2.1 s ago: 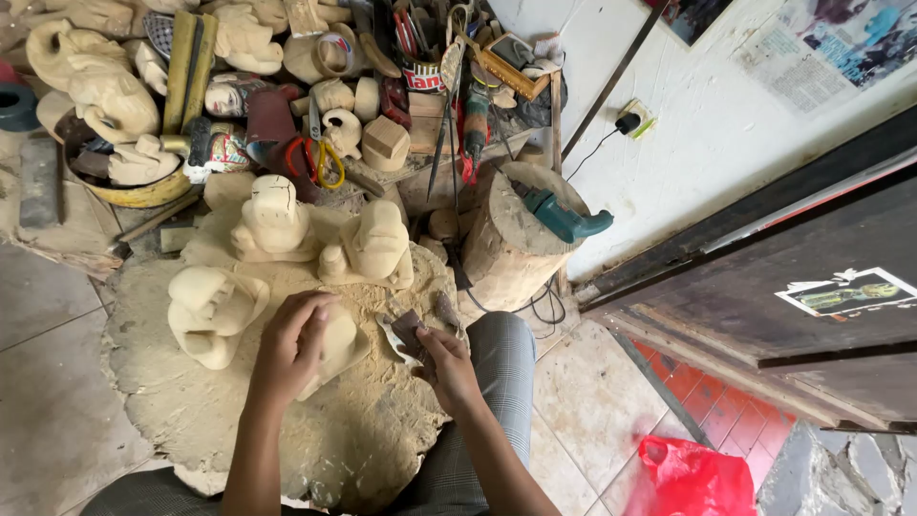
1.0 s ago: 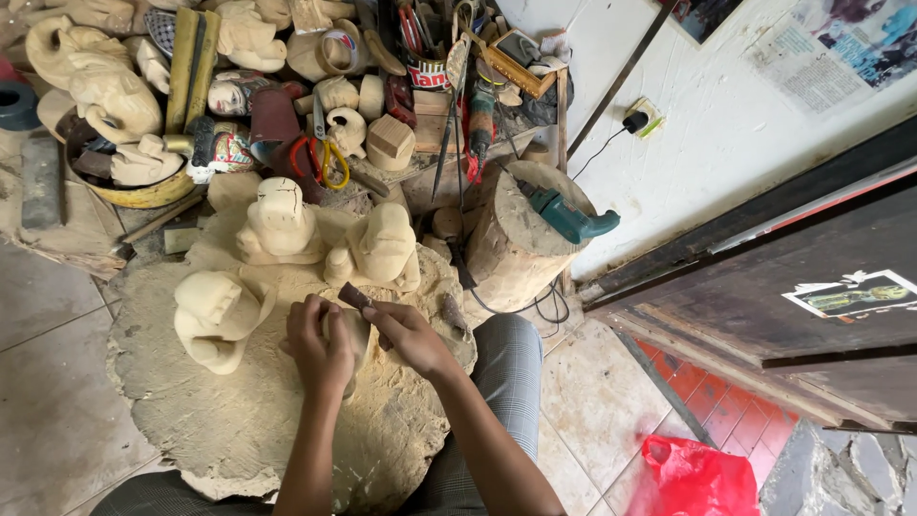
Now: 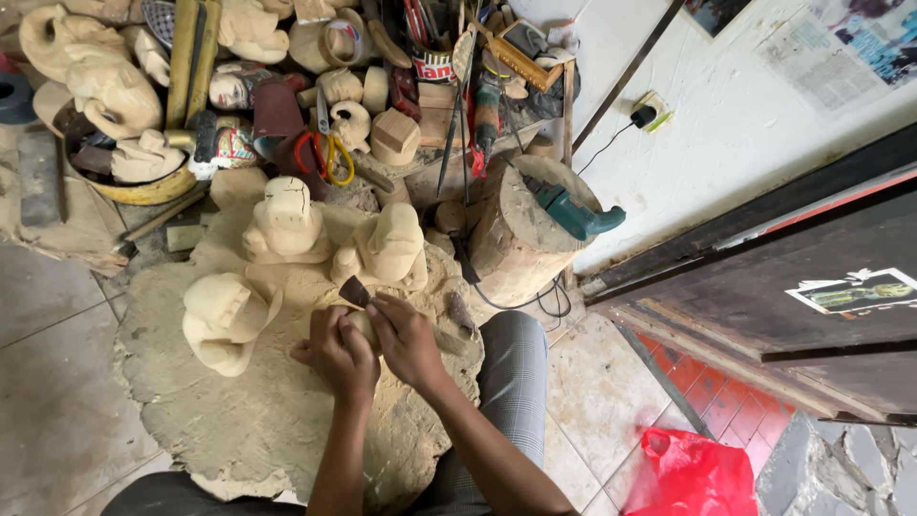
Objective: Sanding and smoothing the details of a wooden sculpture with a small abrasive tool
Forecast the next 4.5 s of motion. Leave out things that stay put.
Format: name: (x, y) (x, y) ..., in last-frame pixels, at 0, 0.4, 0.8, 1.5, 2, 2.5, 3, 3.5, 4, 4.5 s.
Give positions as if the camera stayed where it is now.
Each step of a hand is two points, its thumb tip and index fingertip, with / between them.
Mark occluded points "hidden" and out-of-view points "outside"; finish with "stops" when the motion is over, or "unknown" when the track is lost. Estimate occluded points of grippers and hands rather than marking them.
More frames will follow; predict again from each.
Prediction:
small dark brown sandpaper piece: (355, 292) (360, 290) (365, 289) (368, 296) (423, 288) (368, 300) (372, 302) (383, 307) (374, 300) (373, 297)
right hand: (369, 309)/(365, 305) (375, 308)/(369, 307) (381, 305)/(372, 305) (386, 310)/(379, 304) (427, 307)/(420, 282) (374, 309)/(371, 303) (381, 319)/(378, 306) (387, 322)/(385, 309) (381, 308)/(375, 300) (383, 311)/(379, 300)

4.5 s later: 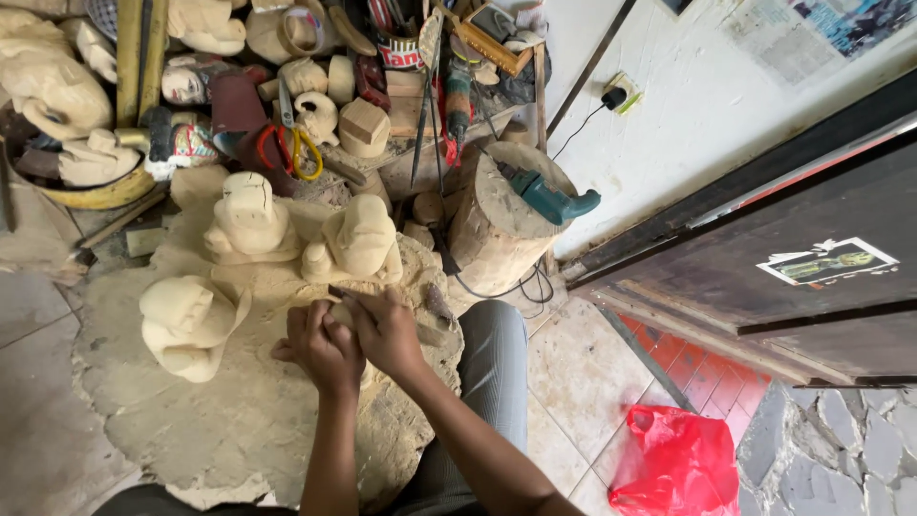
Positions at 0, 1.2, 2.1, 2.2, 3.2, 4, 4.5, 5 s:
pale carved wooden figurine: (341, 324) (358, 330) (321, 367) (321, 360) (323, 345) (333, 338) (339, 338) (342, 339)
small dark brown sandpaper piece: (340, 292) (406, 316) (396, 334) (398, 332) (334, 318) (344, 317) stops
left hand: (328, 318)/(334, 309) (341, 315)/(347, 309) (346, 315)/(341, 325) (328, 297)/(334, 319) (301, 335)/(307, 330) (312, 328)/(323, 317) (316, 326)/(326, 317) (318, 321)/(327, 314)
right hand: (351, 306)/(346, 295) (421, 316)/(416, 328) (407, 329)/(403, 339) (411, 328)/(404, 339) (337, 335)/(325, 314) (348, 333)/(338, 320) (361, 341)/(354, 325) (360, 328)/(348, 308)

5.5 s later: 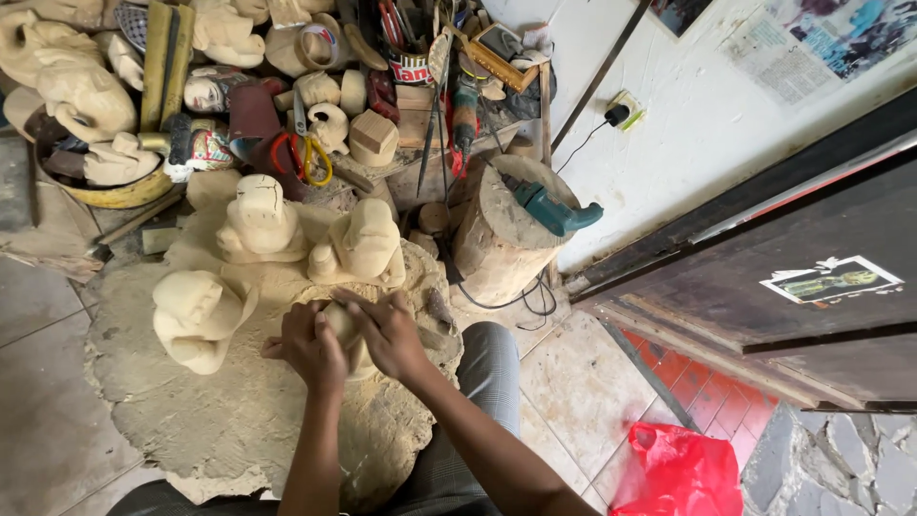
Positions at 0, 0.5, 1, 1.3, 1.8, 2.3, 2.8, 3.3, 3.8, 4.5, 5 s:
pale carved wooden figurine: (341, 330) (349, 331) (343, 331) (339, 318) (336, 316) (341, 315) (343, 320) (339, 320) (339, 315) (351, 320) (321, 338)
small dark brown sandpaper piece: (344, 297) (398, 324) (352, 302) (343, 289) (341, 288) (359, 307) (357, 305) (341, 287) (348, 291) (402, 320) (405, 335)
left hand: (323, 315)/(330, 311) (321, 312)/(329, 309) (325, 307)/(336, 309) (331, 308)/(336, 310) (325, 305)/(333, 307) (327, 309)/(338, 307) (330, 309)/(338, 306) (331, 309)/(338, 308) (326, 308)/(335, 306) (324, 304)/(337, 301) (346, 331)/(340, 302)
right hand: (348, 305)/(344, 296) (416, 327)/(407, 341) (356, 324)/(349, 306) (345, 307)/(342, 300) (347, 304)/(343, 322) (361, 330)/(360, 300) (362, 322)/(352, 302) (347, 298)/(338, 282) (357, 309)/(349, 285) (415, 335)/(400, 350) (420, 333)/(419, 352)

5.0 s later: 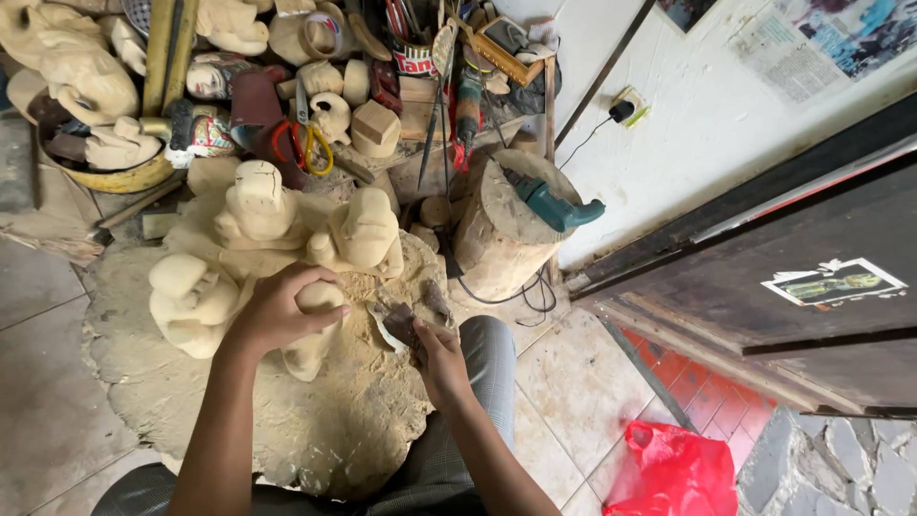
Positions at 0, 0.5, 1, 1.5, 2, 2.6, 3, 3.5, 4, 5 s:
pale carved wooden figurine: (315, 324) (313, 337) (316, 333) (316, 319) (314, 312) (318, 305) (314, 308) (323, 316) (320, 317) (305, 311)
small dark brown sandpaper piece: (400, 324) (396, 327) (391, 322) (331, 297) (354, 306) (377, 314) (390, 319) (331, 276) (335, 278) (315, 290)
left hand: (340, 318)/(335, 289) (328, 288)/(341, 270) (291, 277)/(314, 252) (288, 291)/(315, 286) (288, 291)/(317, 283) (287, 296)/(314, 289) (270, 302)/(295, 292) (299, 302)/(299, 301) (301, 297)/(309, 293) (298, 303)/(306, 301)
right hand: (415, 323)/(414, 341) (412, 327)/(398, 331) (399, 324)/(392, 323) (322, 304)/(317, 279) (332, 293)/(318, 268) (316, 349)/(301, 328) (400, 313)/(394, 304) (337, 283)/(327, 277) (352, 258)/(335, 282) (325, 307)/(309, 290)

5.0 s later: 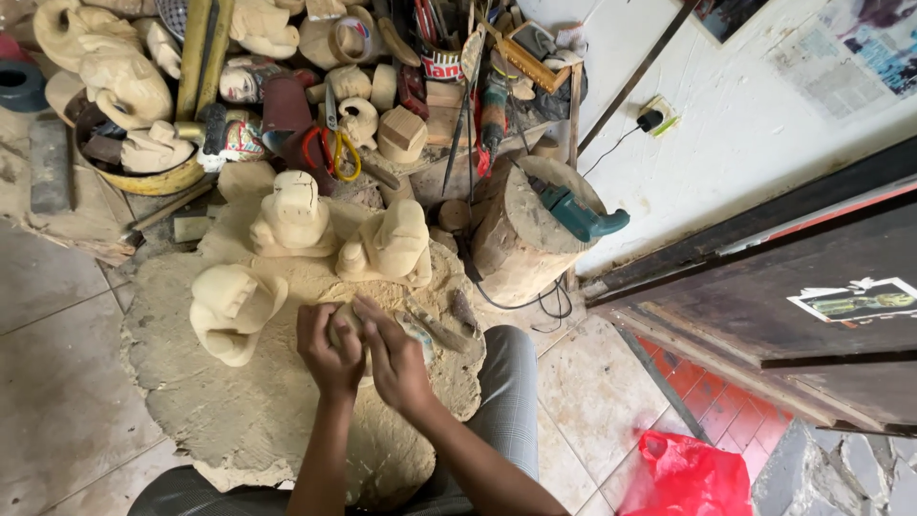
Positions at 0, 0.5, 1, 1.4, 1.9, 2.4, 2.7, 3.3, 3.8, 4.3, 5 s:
small dark brown sandpaper piece: (358, 307) (354, 296) (346, 289) (356, 298) (350, 290) (346, 287) (366, 312) (352, 288) (348, 286) (347, 284) (363, 287)
right hand: (368, 325)/(351, 306) (361, 309)/(344, 291) (352, 299)/(338, 287) (364, 311)/(348, 300) (353, 302)/(344, 297) (355, 299)/(342, 290) (375, 332)/(362, 313) (359, 303)/(345, 290) (354, 295)/(343, 283) (354, 291)/(344, 289) (363, 298)/(358, 296)

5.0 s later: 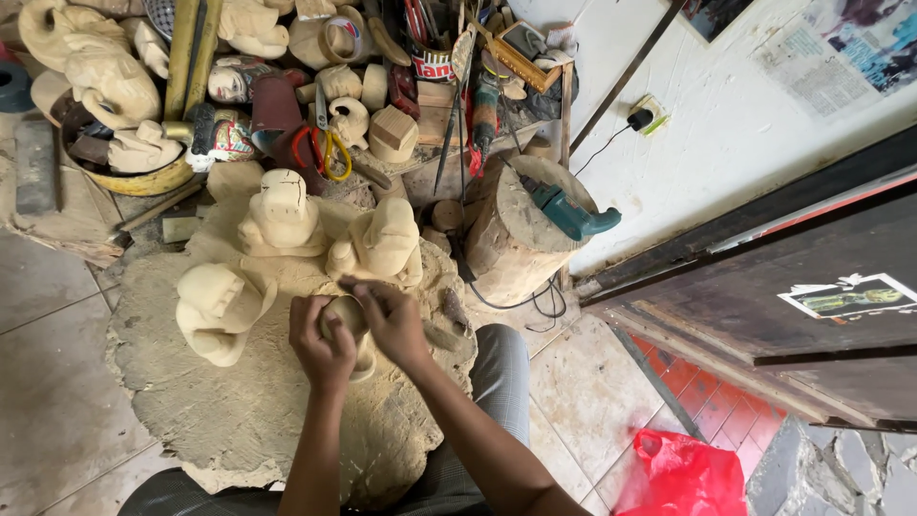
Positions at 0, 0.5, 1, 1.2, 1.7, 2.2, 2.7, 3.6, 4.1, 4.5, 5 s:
small dark brown sandpaper piece: (350, 284) (327, 282) (333, 284) (360, 308) stops
right hand: (350, 294)/(345, 293) (335, 289)/(322, 282) (345, 293)/(331, 281) (363, 336)/(358, 306) (360, 320)/(347, 301) (365, 319)/(349, 301) (367, 328)/(354, 304) stops

